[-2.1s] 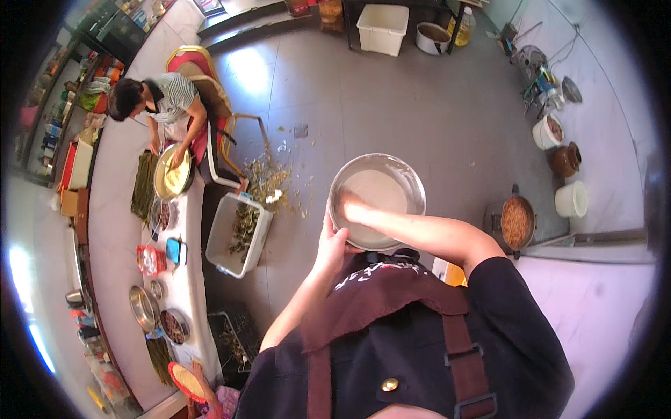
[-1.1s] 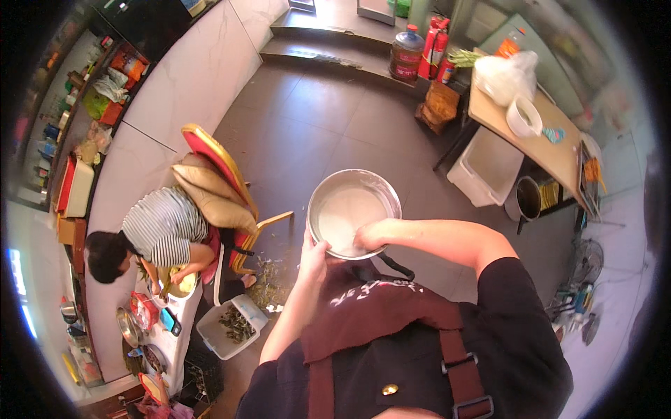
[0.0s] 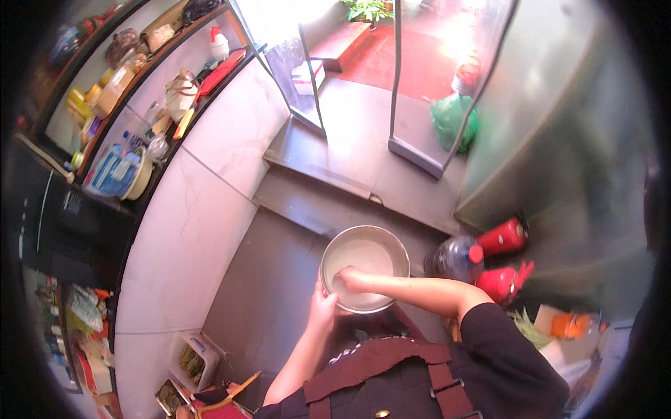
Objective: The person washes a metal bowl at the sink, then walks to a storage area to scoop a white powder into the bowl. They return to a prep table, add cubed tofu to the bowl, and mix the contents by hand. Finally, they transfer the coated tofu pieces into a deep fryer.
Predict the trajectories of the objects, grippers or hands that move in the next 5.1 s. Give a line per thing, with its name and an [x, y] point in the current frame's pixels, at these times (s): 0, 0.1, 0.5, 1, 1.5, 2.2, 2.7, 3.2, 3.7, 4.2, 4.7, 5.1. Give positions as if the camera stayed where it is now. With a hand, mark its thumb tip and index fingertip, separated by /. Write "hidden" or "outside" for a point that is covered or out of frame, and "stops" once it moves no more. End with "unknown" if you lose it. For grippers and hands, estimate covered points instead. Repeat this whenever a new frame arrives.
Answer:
round metal bowl: [365, 269] [365, 234] [358, 104] [367, 20] [394, 5] outside outside outside outside outside outside outside
left hand: [339, 297]/[325, 270] [338, 260]/[325, 234] [334, 117]/[326, 105] [347, 23]/[342, 22] [377, 5]/[376, 4] outside outside outside outside outside outside outside
right hand: [343, 287]/[339, 283] [339, 246]/[332, 241] [371, 147]/[372, 150] [365, 45]/[365, 47] [374, 20]/[375, 24] outside outside outside outside outside outside outside

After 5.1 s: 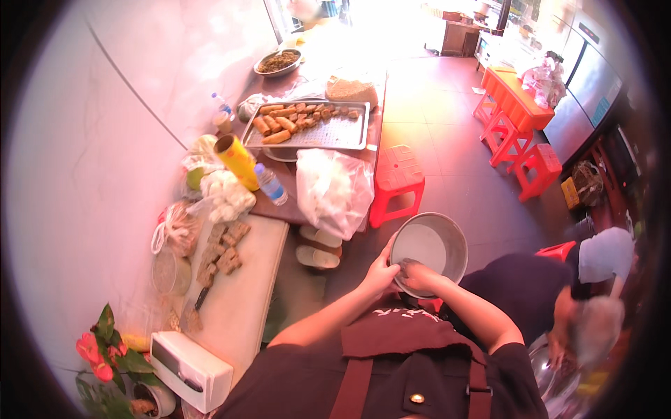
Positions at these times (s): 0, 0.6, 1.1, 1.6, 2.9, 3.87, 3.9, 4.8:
round metal bowl: [428, 255] [472, 138] [454, 81] [406, 51] [352, 49] [414, 80] [418, 83] [483, 193]
left hand: [398, 272]/[395, 235] [453, 150]/[448, 136] [444, 98]/[431, 89] [401, 65]/[388, 62] [363, 63]/[350, 70] [429, 90]/[429, 106] [434, 94]/[434, 110] [495, 195]/[494, 222]
right hand: [399, 275]/[398, 265] [449, 169]/[445, 164] [454, 121]/[451, 122] [404, 71]/[401, 71] [367, 72]/[366, 74] [408, 114]/[405, 122] [417, 119]/[414, 127] [464, 225]/[468, 236]

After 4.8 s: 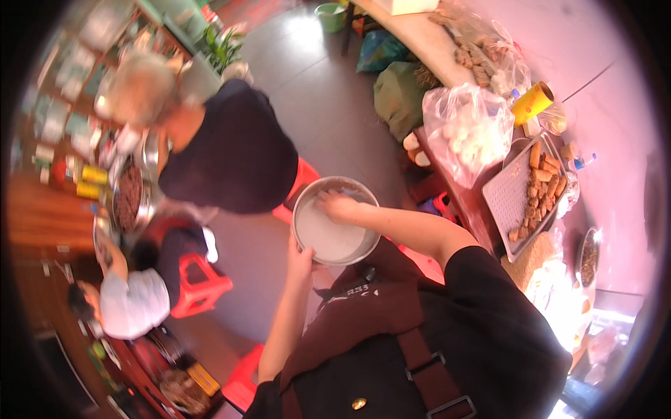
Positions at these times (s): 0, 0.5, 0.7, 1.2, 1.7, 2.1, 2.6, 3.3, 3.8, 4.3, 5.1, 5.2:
round metal bowl: [337, 221] [376, 62] [389, 32] [419, 24] [433, 37] [439, 35] stops
square block of brown tofu slices: hidden hidden hidden [464, 42] [464, 42] [464, 42] [466, 44] [422, 40] stops
small brown tofu cube: hidden hidden hidden hidden hidden hidden [480, 23] [480, 23] [471, 47] [465, 28] [432, 27] [432, 27]
small brown tofu cube: hidden hidden hidden [465, 50] [465, 50] [465, 50] [465, 50] [465, 50] [465, 50] [459, 43] [437, 42] [437, 42]
bunch of brown tofu cubes: hidden [464, 59] [464, 59] [464, 59] [464, 59] [464, 59] [464, 59] [464, 59] [464, 59] [464, 59] [458, 76] [457, 77]
left hand: [313, 250]/[299, 220] [342, 88]/[335, 72] [360, 53]/[357, 42] [393, 33]/[397, 29] [416, 33]/[421, 34] [457, 53]/[472, 49] [461, 48]/[471, 46] [462, 42]/[469, 45] [455, 60]/[467, 62] [455, 35]/[461, 40] [451, 65]/[464, 77] [452, 67]/[463, 77]
right hand: [330, 215]/[318, 208] [357, 97]/[358, 104] [386, 37]/[384, 46] [417, 40]/[419, 40] [410, 64]/[420, 54] [414, 61]/[427, 52] [415, 62]/[427, 52] [421, 56]/[425, 52] [417, 58]/[425, 50] [419, 55]/[424, 50] [413, 54]/[426, 55] [413, 54]/[425, 52]

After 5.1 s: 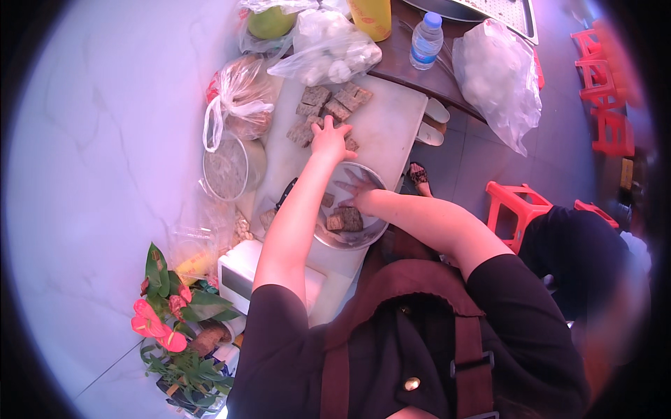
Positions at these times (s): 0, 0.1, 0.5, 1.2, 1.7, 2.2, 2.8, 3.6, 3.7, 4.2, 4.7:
bunch of brown tofu cubes: [344, 139] [345, 139] [325, 150] [303, 154] [339, 193] [339, 193] hidden hidden hidden hidden hidden
bunch of brown tofu cubes: [304, 131] [304, 131] [304, 131] [304, 131] [304, 131] [320, 129] [339, 196] [343, 209] [343, 209] [343, 209] hidden
block of brown tofu slices: [312, 101] [312, 101] [312, 101] [312, 101] [312, 101] [312, 101] [312, 101] [321, 105] [325, 108] [316, 135] [340, 215]
left hand: [350, 157]/[349, 129] [350, 154]/[349, 130] [322, 167]/[336, 154] [308, 175]/[310, 155] [316, 164]/[302, 138] [331, 143]/[324, 120] [340, 203]/[323, 170] [354, 132]/[334, 101] [351, 138]/[338, 104] [321, 149]/[311, 122] [337, 182]/[320, 145]
right hand: [358, 213]/[337, 198] [362, 213]/[338, 203] [360, 213]/[337, 204] [369, 208]/[343, 208] [380, 211]/[355, 204] [375, 212]/[349, 208] [375, 211]/[350, 205] [361, 207]/[349, 189] [364, 208]/[351, 191] [374, 209]/[359, 199] [368, 211]/[348, 198]

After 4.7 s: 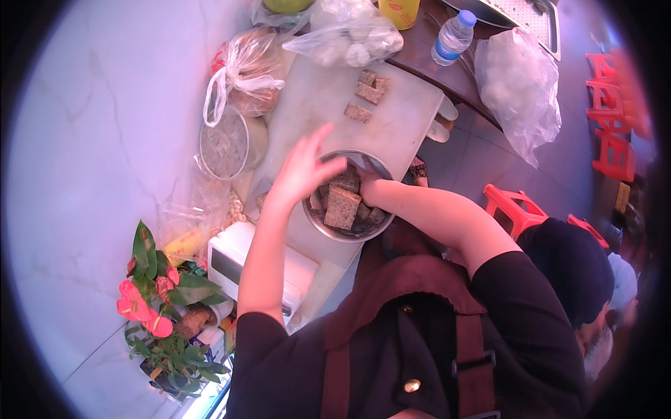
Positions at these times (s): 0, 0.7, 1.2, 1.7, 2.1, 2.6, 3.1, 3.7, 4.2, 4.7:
round metal bowl: [348, 196] [348, 196] [348, 196] [348, 196] [352, 190] [378, 193] [440, 187] [540, 183] [595, 149] [612, 108]
oblong brown tofu piece: [358, 112] [356, 211] hidden hidden hidden hidden hidden hidden hidden hidden
bunch of brown tofu cubes: [372, 87] [372, 87] [374, 84] [345, 140] [355, 193] hidden hidden hidden hidden hidden
left hand: [344, 170]/[329, 130] [354, 214]/[352, 179] [386, 99]/[383, 73] [358, 151]/[350, 131] [338, 224]/[324, 211] [356, 231]/[357, 218] [412, 229]/[413, 214] [532, 191]/[532, 157] [601, 146]/[601, 126] [614, 99]/[608, 84]
right hand: [368, 201]/[349, 186] [355, 197]/[341, 180] [352, 188]/[347, 180] [357, 182]/[342, 165] [371, 195]/[366, 186] [398, 199]/[395, 190] [457, 194]/[458, 176] [549, 190]/[553, 172] [576, 143]/[571, 144] [608, 114]/[607, 116]

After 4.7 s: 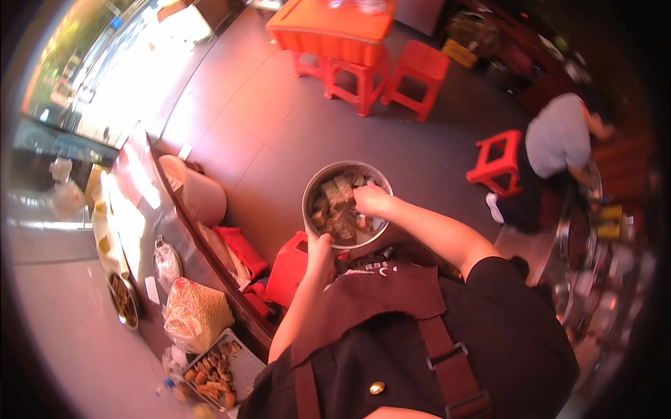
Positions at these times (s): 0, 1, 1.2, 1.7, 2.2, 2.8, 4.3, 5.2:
round metal bowl: [348, 204] [230, 78] [217, 67] [194, 45] [201, 10] outside outside outside
left hand: [331, 239]/[312, 213] [208, 83]/[201, 85] [196, 70]/[188, 70] [180, 42]/[177, 44] [185, 11]/[184, 6] outside outside outside
right hand: [357, 207]/[360, 202] [230, 66]/[222, 62] [220, 58]/[222, 57] [201, 42]/[202, 42] [207, 13]/[210, 13] outside outside outside

